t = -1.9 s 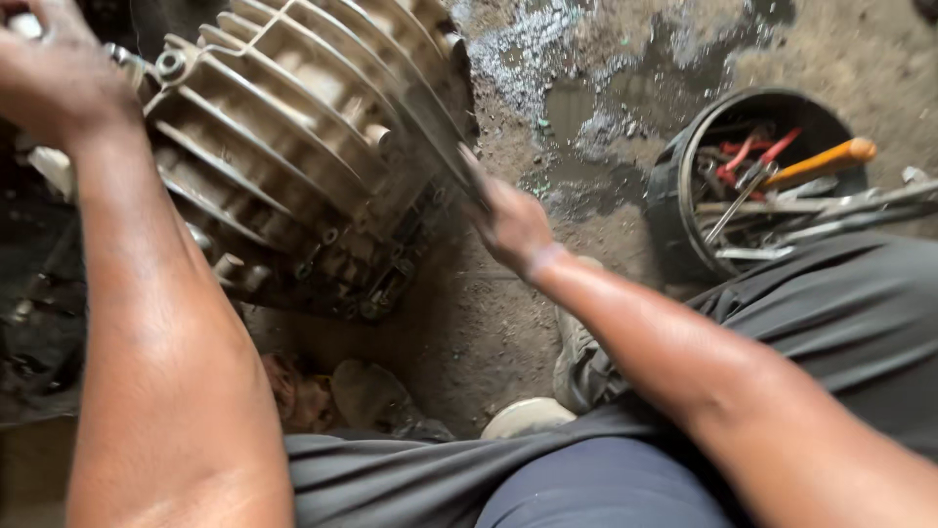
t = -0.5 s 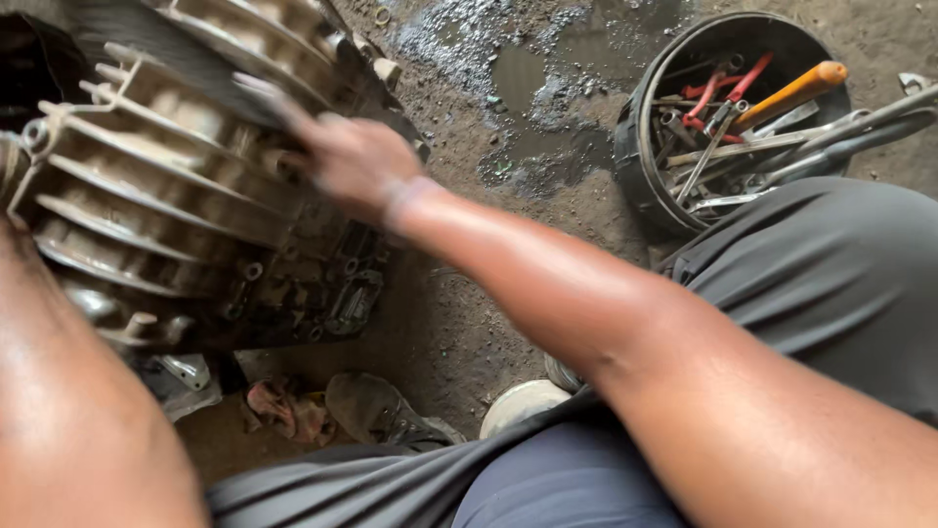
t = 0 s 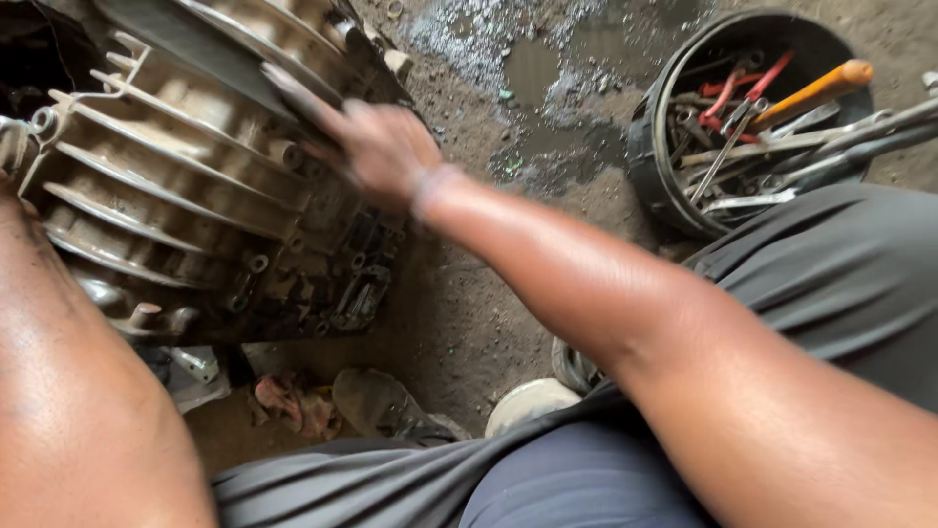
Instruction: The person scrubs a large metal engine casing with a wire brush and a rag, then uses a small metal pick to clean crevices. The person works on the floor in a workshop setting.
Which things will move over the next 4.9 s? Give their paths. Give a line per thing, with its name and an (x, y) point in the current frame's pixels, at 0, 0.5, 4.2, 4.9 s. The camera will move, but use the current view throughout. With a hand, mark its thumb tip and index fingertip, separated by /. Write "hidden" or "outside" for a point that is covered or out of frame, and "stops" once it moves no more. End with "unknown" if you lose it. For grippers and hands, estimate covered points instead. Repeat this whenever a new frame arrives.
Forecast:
dark gray wire brush: (220, 59) (217, 66) (290, 129) (236, 94)
right hand: (329, 148)/(310, 91) (313, 137)/(286, 85) (359, 177)/(321, 113) (313, 137)/(272, 77)

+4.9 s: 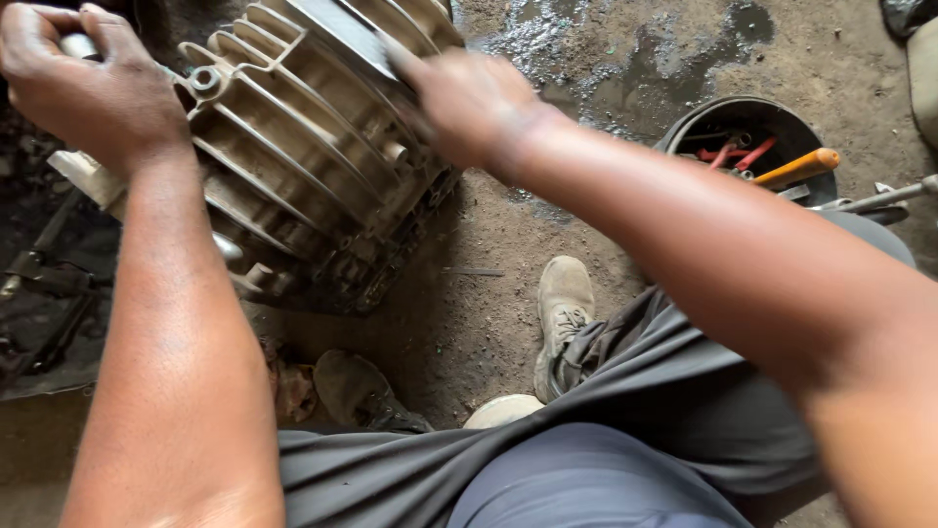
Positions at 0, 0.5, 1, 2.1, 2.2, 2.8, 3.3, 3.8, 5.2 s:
dark gray wire brush: (359, 47) (348, 30) (470, 29) (477, 18) (470, 27) (435, 76) (388, 40) (366, 31) (461, 102)
left hand: (83, 20)/(86, 38) (84, 2)/(88, 35) (100, 40)/(84, 43) (315, 111)/(217, 45) (307, 99)/(214, 38) (260, 81)/(245, 72) (269, 79)/(246, 79) (237, 77)/(227, 70) (242, 52)/(242, 37)
right hand: (421, 106)/(395, 39) (406, 86)/(390, 26) (521, 101)/(545, 10) (523, 67)/(550, 63) (516, 75)/(545, 72) (498, 131)/(478, 82) (433, 114)/(421, 46) (397, 103)/(395, 42) (473, 162)/(492, 113)

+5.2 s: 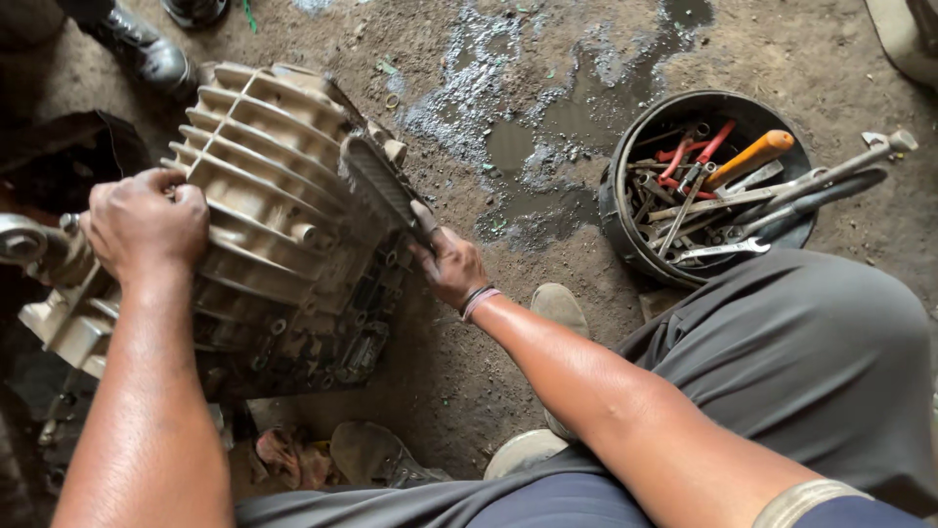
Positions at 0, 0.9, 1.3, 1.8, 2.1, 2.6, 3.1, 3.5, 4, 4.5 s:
dark gray wire brush: (387, 188) (375, 128) (427, 210) (457, 232) (318, 91) (439, 154) (435, 185) (330, 132) (260, 101) (274, 110)
left hand: (180, 194)/(181, 178) (172, 201)/(173, 184) (171, 201)/(175, 185) (171, 200)/(173, 186) (169, 200)/(168, 185) (173, 196)/(174, 182) (174, 196)/(178, 181) (178, 196)/(179, 183) (215, 207)/(197, 205) (239, 207)/(203, 233)
right hand: (412, 237)/(418, 191) (377, 190)/(392, 161) (423, 243)/(432, 216) (459, 261)/(454, 218) (393, 157)/(360, 102) (461, 211)/(448, 163) (467, 236)/(457, 187) (427, 184)/(386, 135) (352, 118)/(308, 87) (363, 138)/(318, 96)

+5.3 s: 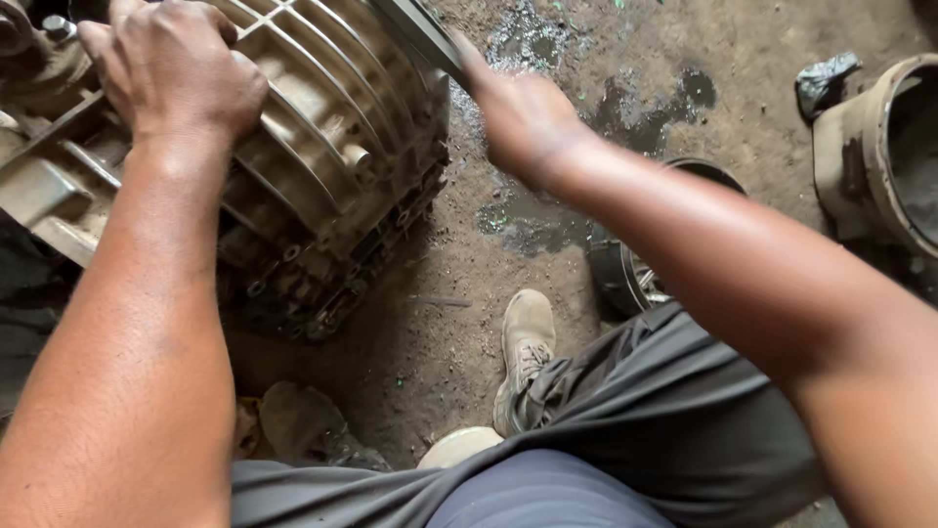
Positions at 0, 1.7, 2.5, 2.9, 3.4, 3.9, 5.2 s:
dark gray wire brush: (425, 35) (434, 40) (429, 37) (426, 35) (425, 33) (437, 51) (429, 41)
left hand: (198, 64)/(214, 53) (206, 70)/(223, 40) (196, 61)/(226, 46) (186, 48)/(213, 26) (185, 63)/(222, 44) unknown
right hand: (501, 107)/(465, 37) (506, 107)/(462, 31) (437, 62)/(426, 39) (482, 92)/(457, 39) (477, 101)/(453, 53) (507, 130)/(480, 62) (461, 108)/(458, 46)

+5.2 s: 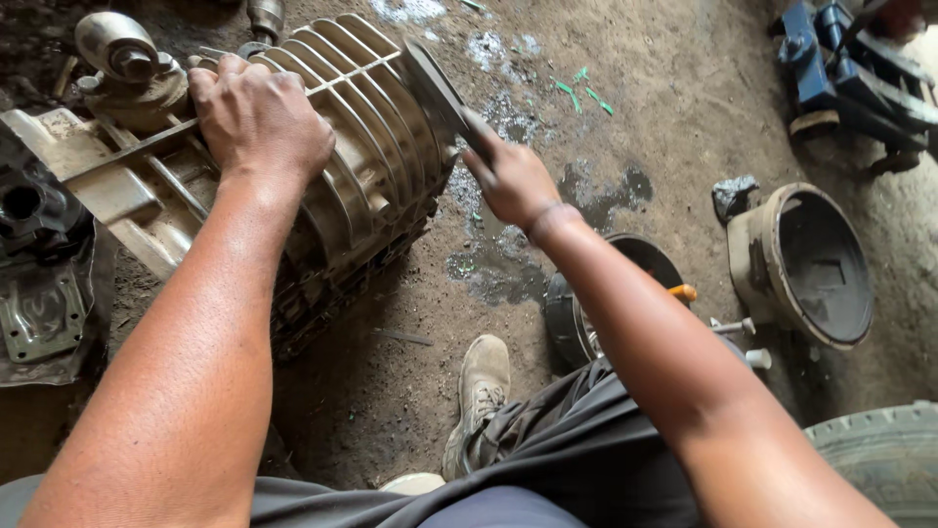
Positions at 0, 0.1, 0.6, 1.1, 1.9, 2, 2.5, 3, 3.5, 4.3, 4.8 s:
dark gray wire brush: (446, 100) (462, 129) (459, 118) (466, 143) (417, 76) (442, 98) (440, 105) (432, 97) (437, 80) (451, 97) (463, 120)
left hand: (288, 108)/(283, 122) (291, 114)/(285, 126) (293, 112)/(286, 119) (281, 106)/(265, 99) (287, 100)/(266, 79) (296, 99)/(263, 88) (286, 99)/(264, 106) (302, 102)/(258, 73) (283, 75)/(276, 53) (314, 88)/(306, 103) (303, 85)/(307, 104)
right hand: (467, 156)/(468, 107) (484, 178)/(481, 128) (499, 183)/(476, 118) (514, 199)/(485, 140) (457, 115)/(428, 66) (492, 164)/(455, 103) (485, 166)/(457, 112) (472, 161)/(454, 123) (473, 145)/(453, 91) (498, 163)/(472, 97) (500, 182)/(484, 115)

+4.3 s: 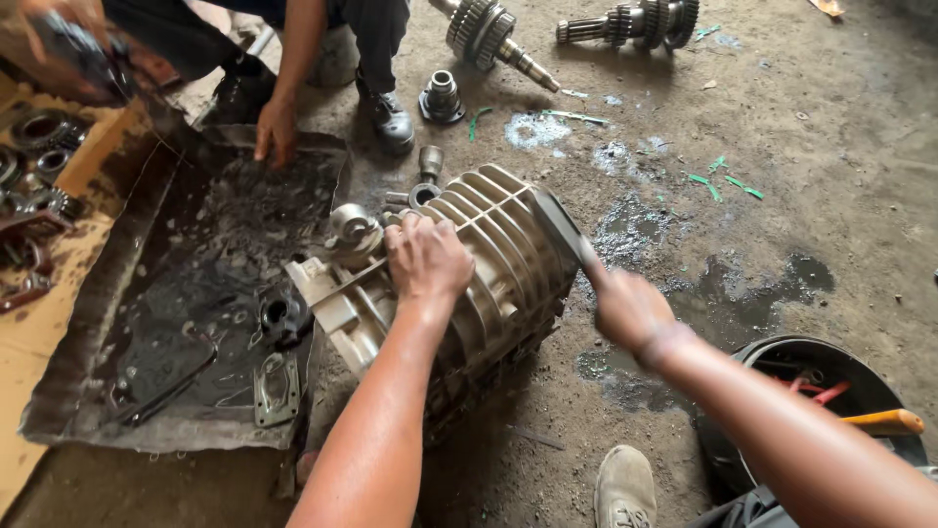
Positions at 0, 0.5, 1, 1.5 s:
dark gray wire brush: (564, 235) (576, 252) (590, 294) (584, 287)
left hand: (452, 241)/(446, 251) (445, 240)/(447, 251) (438, 243)/(438, 252) (435, 249)/(438, 261)
right hand: (612, 289)/(584, 232) (616, 306)/(596, 246) (630, 330)/(602, 272) (624, 334)/(595, 274)

